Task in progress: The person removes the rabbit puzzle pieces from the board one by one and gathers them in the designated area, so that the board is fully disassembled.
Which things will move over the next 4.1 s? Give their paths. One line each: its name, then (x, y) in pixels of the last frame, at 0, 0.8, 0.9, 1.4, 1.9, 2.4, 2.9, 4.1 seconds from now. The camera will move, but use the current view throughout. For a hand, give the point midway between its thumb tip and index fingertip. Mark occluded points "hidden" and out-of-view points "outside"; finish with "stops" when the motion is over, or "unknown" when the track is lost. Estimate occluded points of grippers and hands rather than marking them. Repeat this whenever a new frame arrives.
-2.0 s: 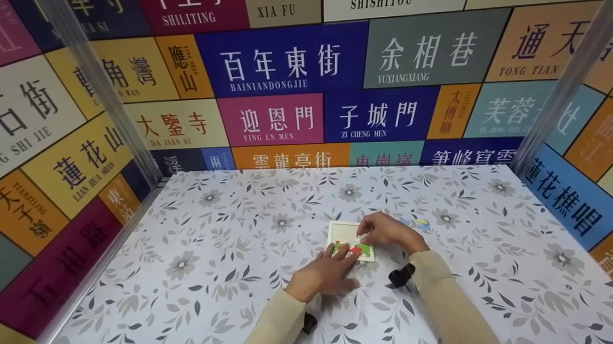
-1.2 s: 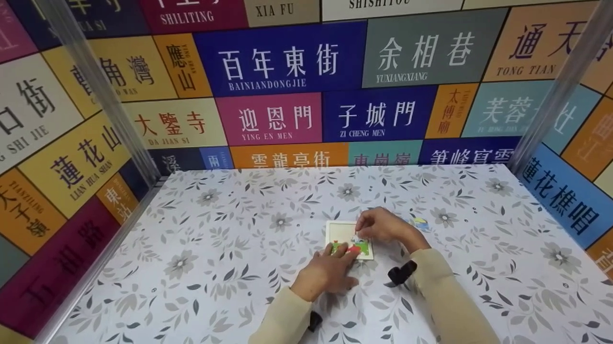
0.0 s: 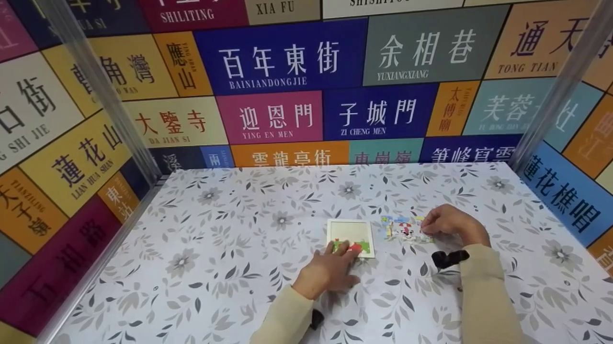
green puzzle piece with brown tab: (336, 246) (336, 246) (336, 246) (336, 246) (336, 246) (336, 245) (336, 245) (365, 227)
right hand: (429, 226) (383, 208) (377, 209) (351, 217) (345, 228) (344, 229) (346, 231) (369, 211)

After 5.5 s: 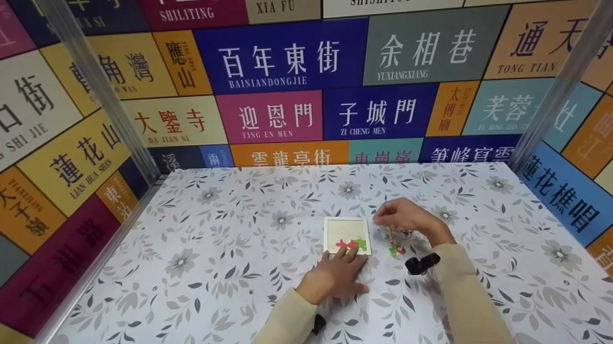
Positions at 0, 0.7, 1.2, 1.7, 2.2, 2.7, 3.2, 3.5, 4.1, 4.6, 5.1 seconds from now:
red puzzle piece: (346, 245) (346, 245) (346, 245) (347, 245) (347, 245) (347, 245) (346, 245) (345, 238) (384, 231) (409, 247) (411, 250)
right hand: (381, 218) (353, 227) (353, 230) (356, 234) (356, 235) (356, 236) (356, 236) (356, 229) (395, 221) (421, 238) (423, 241)

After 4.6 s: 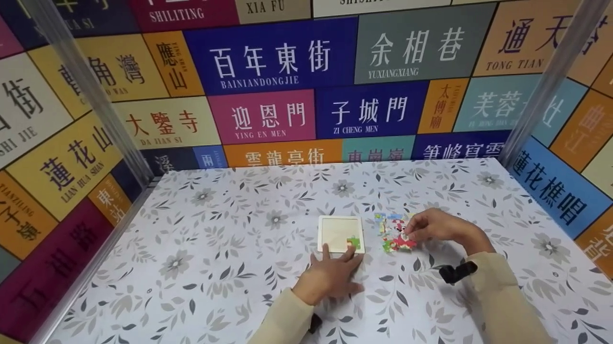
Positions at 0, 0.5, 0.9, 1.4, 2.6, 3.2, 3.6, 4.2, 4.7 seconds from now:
green puzzle piece with red edge: (353, 243) (353, 243) (353, 243) (353, 243) (353, 242) (356, 240) (357, 242) (413, 227) (426, 246)
right hand: (414, 234) (416, 237) (414, 237) (412, 234) (358, 232) (360, 235) (362, 230) (417, 217) (431, 234)

